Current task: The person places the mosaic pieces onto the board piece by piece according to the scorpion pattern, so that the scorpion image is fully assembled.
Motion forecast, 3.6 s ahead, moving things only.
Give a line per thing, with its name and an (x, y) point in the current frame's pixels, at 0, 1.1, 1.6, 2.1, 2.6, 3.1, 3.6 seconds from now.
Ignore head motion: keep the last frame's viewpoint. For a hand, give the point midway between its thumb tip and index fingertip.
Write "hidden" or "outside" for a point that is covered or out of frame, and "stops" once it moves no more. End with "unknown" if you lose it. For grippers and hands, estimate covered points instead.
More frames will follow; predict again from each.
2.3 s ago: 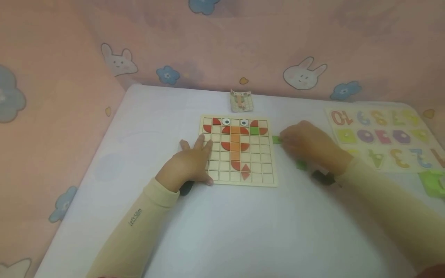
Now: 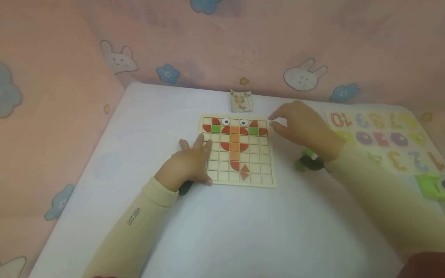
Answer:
green square mosaic tile: (300, 165) (262, 141) (242, 138) stops
green square mosaic tile: (309, 153) hidden hidden hidden hidden hidden (251, 140)
right hand: (277, 126) (270, 148) (251, 143) (256, 141) (306, 149) (312, 153) (257, 141)

